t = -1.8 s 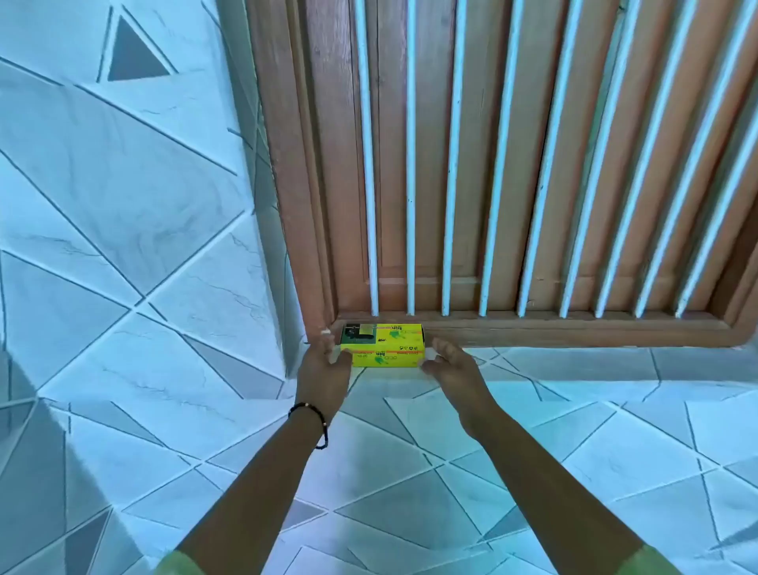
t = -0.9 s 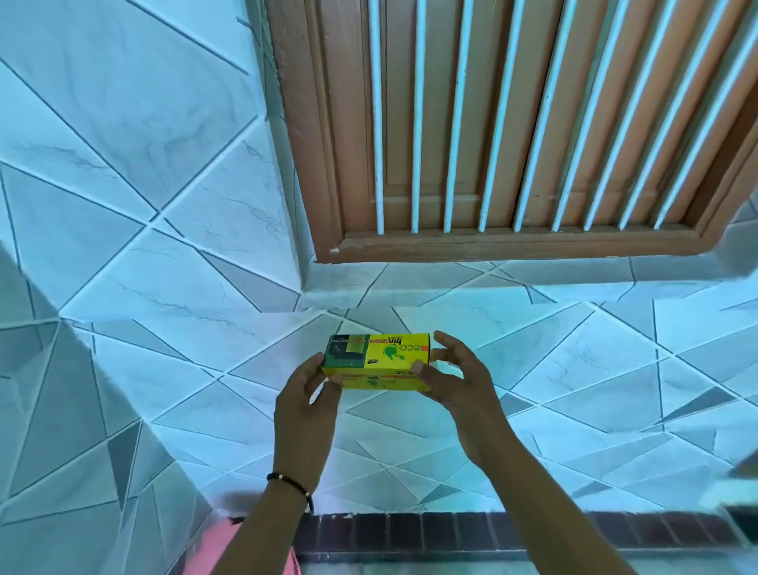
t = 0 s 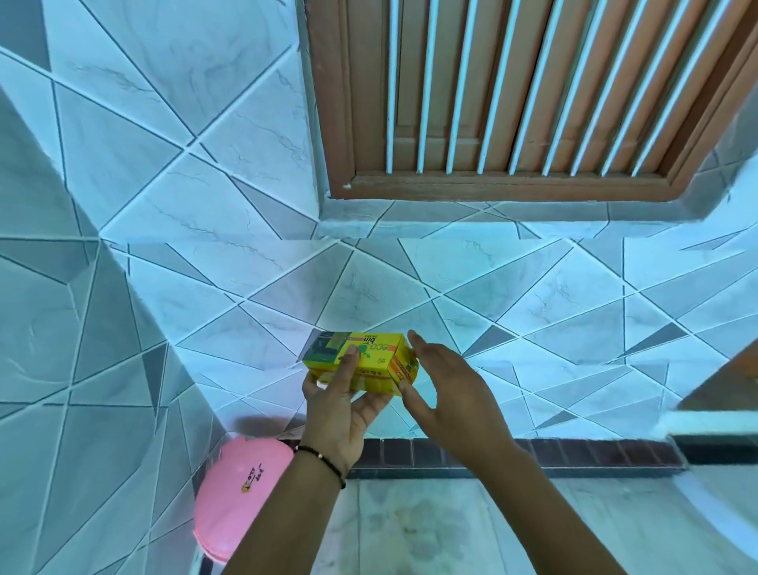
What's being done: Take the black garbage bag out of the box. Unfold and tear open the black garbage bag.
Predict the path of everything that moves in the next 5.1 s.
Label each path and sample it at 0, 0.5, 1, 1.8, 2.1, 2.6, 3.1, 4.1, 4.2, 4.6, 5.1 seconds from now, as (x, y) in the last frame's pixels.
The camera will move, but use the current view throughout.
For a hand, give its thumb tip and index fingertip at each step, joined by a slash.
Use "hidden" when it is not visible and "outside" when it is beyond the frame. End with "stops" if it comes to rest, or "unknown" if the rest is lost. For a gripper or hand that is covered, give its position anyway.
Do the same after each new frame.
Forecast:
yellow garbage bag box: (359, 362) (376, 361) (382, 365) (392, 355) (403, 344) (385, 326) (361, 225) (387, 196) stops
roll of black garbage bags: hidden hidden hidden hidden hidden (457, 361) (472, 328) (457, 305) (453, 314) (444, 355) (454, 395)
left hand: (357, 349)/(346, 348) (378, 349)/(361, 347) (386, 353)/(364, 352) (395, 345)/(362, 344) (416, 348)/(350, 324) (400, 330)/(336, 306) (377, 216)/(325, 225) (409, 210)/(376, 196) (441, 257)/(434, 252) (448, 358)/(448, 355) (445, 388)/(439, 385)
right hand: (401, 379)/(406, 329) (460, 363)/(433, 341) (442, 365)/(448, 342) (456, 353)/(453, 364) (449, 368)/(443, 352) (458, 370)/(458, 357) (493, 337)/(495, 329) (476, 309)/(480, 301) (473, 315)/(473, 306) (449, 355)/(444, 357) (447, 364)/(446, 377)

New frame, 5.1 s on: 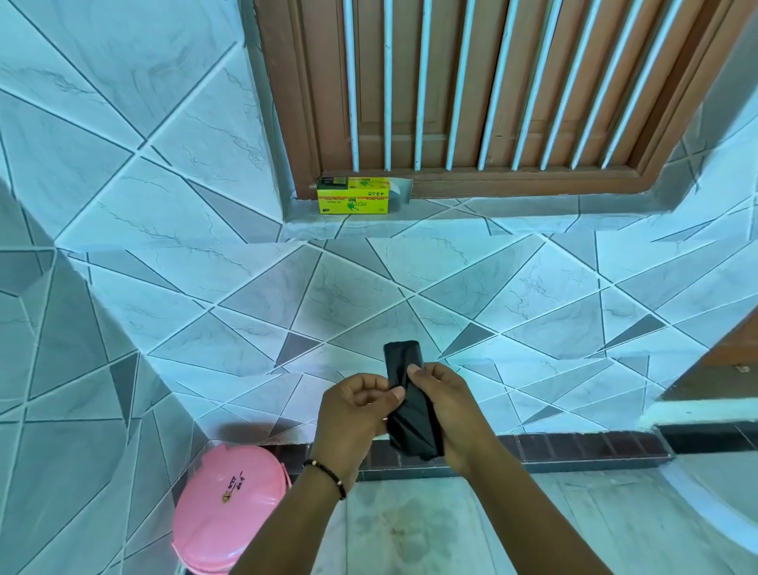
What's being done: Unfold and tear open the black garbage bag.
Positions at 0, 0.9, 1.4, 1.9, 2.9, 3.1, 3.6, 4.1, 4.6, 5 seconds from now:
roll of black garbage bags: (411, 400) (434, 399) (435, 406) (434, 417) (446, 431) (457, 423) (456, 426) (473, 414) (434, 425) (436, 430)
left hand: (402, 392)/(396, 389) (338, 373)/(342, 385) (332, 362)/(370, 386) (383, 416)/(391, 415) (307, 394)/(314, 396) (313, 396)/(326, 399) (331, 410)/(340, 403) (275, 394)/(286, 378) (383, 385)/(384, 360) (383, 379)/(381, 404)
right hand: (404, 367)/(404, 381) (427, 389)/(415, 387) (423, 379)/(408, 380) (416, 398)/(409, 395) (440, 412)/(425, 402) (439, 396)/(429, 393) (442, 408)/(423, 400) (448, 404)/(438, 399) (408, 402)/(400, 401) (411, 417)/(401, 403)

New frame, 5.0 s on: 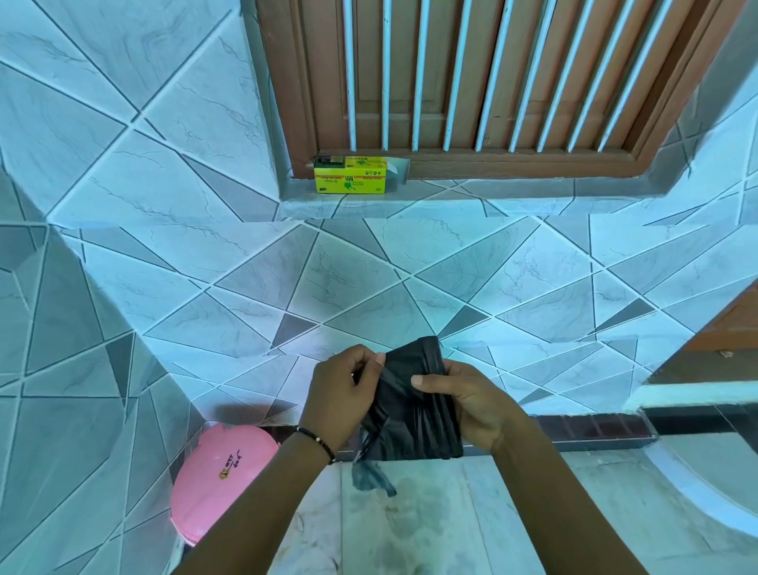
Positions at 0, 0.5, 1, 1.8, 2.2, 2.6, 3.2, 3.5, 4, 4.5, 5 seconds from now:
roll of black garbage bags: (431, 400) (446, 402) (441, 399) (436, 402) (461, 398) (446, 402) (432, 417) (421, 413) (424, 397) (428, 396) (434, 382)
single black garbage bag: hidden hidden hidden hidden hidden hidden hidden hidden (389, 458) (377, 450) (371, 485)
left hand: (380, 352)/(378, 375) (356, 361)/(349, 378) (361, 369)/(355, 370) (378, 355)/(372, 364) (366, 363)/(361, 374) (391, 367)/(389, 382) (398, 369)/(396, 398) (391, 365)/(398, 389) (383, 358)/(388, 386) (376, 357)/(376, 368) (425, 426)/(415, 404)
right hand: (406, 387)/(397, 375) (428, 385)/(414, 375) (424, 382)/(407, 369) (421, 372)/(405, 372) (443, 368)/(423, 370) (425, 366)/(417, 361) (403, 354)/(410, 389) (400, 345)/(417, 387) (399, 340)/(412, 371) (409, 354)/(409, 358) (417, 337)/(415, 343)

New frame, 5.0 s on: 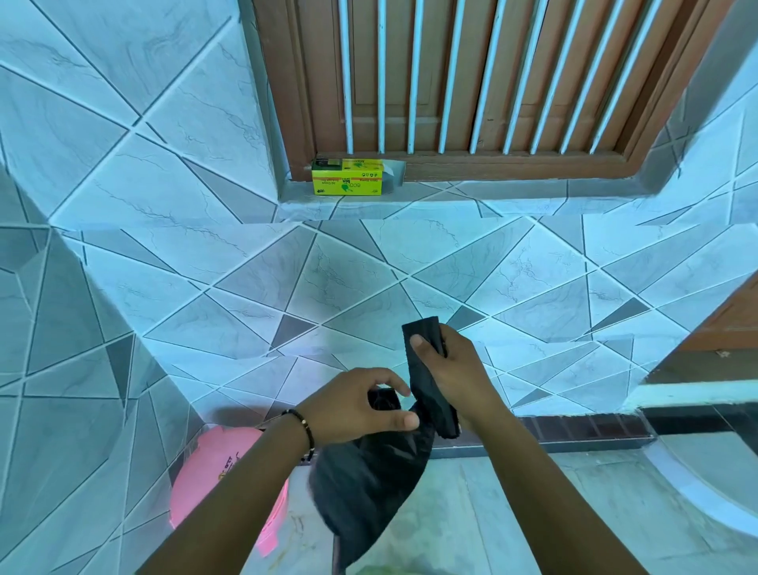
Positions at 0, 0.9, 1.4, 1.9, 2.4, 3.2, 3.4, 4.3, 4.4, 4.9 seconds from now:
roll of black garbage bags: (429, 377) (456, 345) (419, 362) (410, 356) (420, 361) (420, 341) (423, 350) (430, 360) (435, 362) (426, 370)
single black garbage bag: (367, 477) (349, 437) (366, 441) (353, 426) (367, 453) (371, 461) (375, 468) (373, 459) (376, 455) (368, 424)
left hand: (420, 418)/(411, 398) (372, 366)/(378, 375) (374, 354)/(361, 373) (383, 366)/(377, 371) (379, 365)/(390, 372) (368, 366)/(396, 378) (386, 353)/(400, 367) (369, 338)/(390, 352) (364, 343)/(380, 338) (357, 340)/(352, 335)
right hand: (412, 333)/(410, 339) (456, 334)/(459, 320) (396, 387)/(406, 340) (393, 365)/(397, 368) (398, 368)/(397, 359) (413, 360)/(414, 351) (407, 360)/(412, 366) (399, 358)/(390, 347) (405, 353)/(396, 346) (386, 379)/(399, 382)

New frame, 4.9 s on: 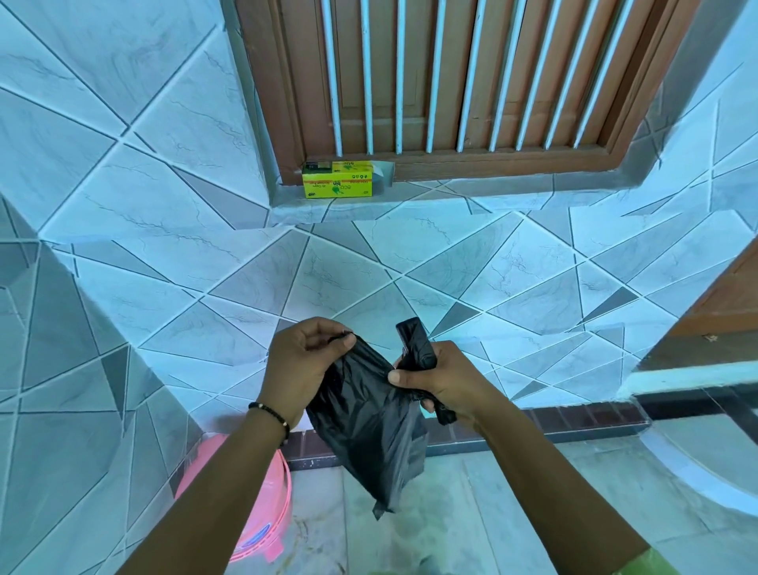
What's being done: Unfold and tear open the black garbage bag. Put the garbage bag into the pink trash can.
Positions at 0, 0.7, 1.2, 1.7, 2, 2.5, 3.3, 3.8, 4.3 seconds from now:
yellow garbage bag box: (338, 179) (338, 179) (338, 179) (338, 179) (338, 179) (338, 179) (338, 179) (350, 176) (353, 183)
roll of black garbage bags: (424, 365) (413, 343) (393, 346) (386, 342) (375, 346) (379, 352) (390, 277) (411, 212) (425, 178)
single black garbage bag: (370, 421) (376, 479) (367, 461) (361, 439) (342, 430) (342, 448) (312, 337) (343, 272) (341, 251)
left hand: (355, 339)/(350, 334) (400, 363)/(394, 378) (396, 361)/(395, 364) (359, 344)/(368, 356) (357, 345)/(370, 362) (349, 338)/(363, 347) (324, 253)/(327, 252) (341, 188)/(336, 152) (356, 207)/(341, 181)
right hand: (385, 376)/(398, 379) (414, 335)/(411, 330) (405, 336)/(400, 331) (413, 342)/(407, 345) (412, 349)/(410, 345) (406, 344)/(406, 340) (420, 269)/(416, 270) (436, 205)/(433, 207) (458, 175)/(455, 172)

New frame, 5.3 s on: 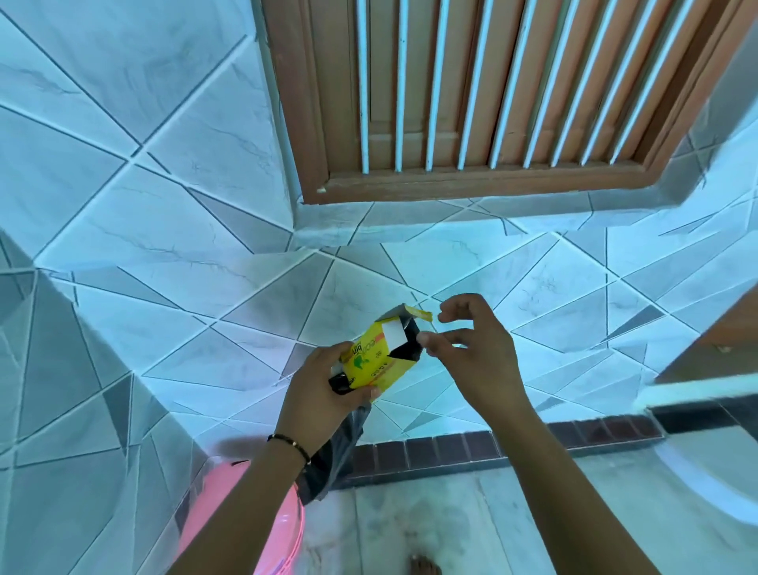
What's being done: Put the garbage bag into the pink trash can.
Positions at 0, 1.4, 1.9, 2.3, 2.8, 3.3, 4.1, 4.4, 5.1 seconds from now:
yellow garbage bag box: (374, 354) (392, 329) (394, 325) (397, 305) (399, 209) (390, 195) stops
single black garbage bag: (333, 453) (379, 434) (378, 433) (381, 405) (376, 335) (371, 312) (380, 310) (389, 327) (388, 443)
left hand: (382, 392)/(361, 347) (398, 355)/(376, 318) (400, 348)/(384, 309) (399, 325)/(384, 282) (376, 239)/(357, 217) (374, 217)/(353, 195) (386, 238)/(357, 210) (383, 324)/(383, 320) (373, 407)/(375, 398)
right hand: (422, 330)/(437, 313) (428, 317)/(429, 310) (436, 350)/(424, 332) (416, 301)/(425, 292) (433, 219)/(434, 210) (416, 212)/(419, 198) (392, 290)/(394, 292) (404, 304)/(399, 295) (400, 378)/(397, 364)

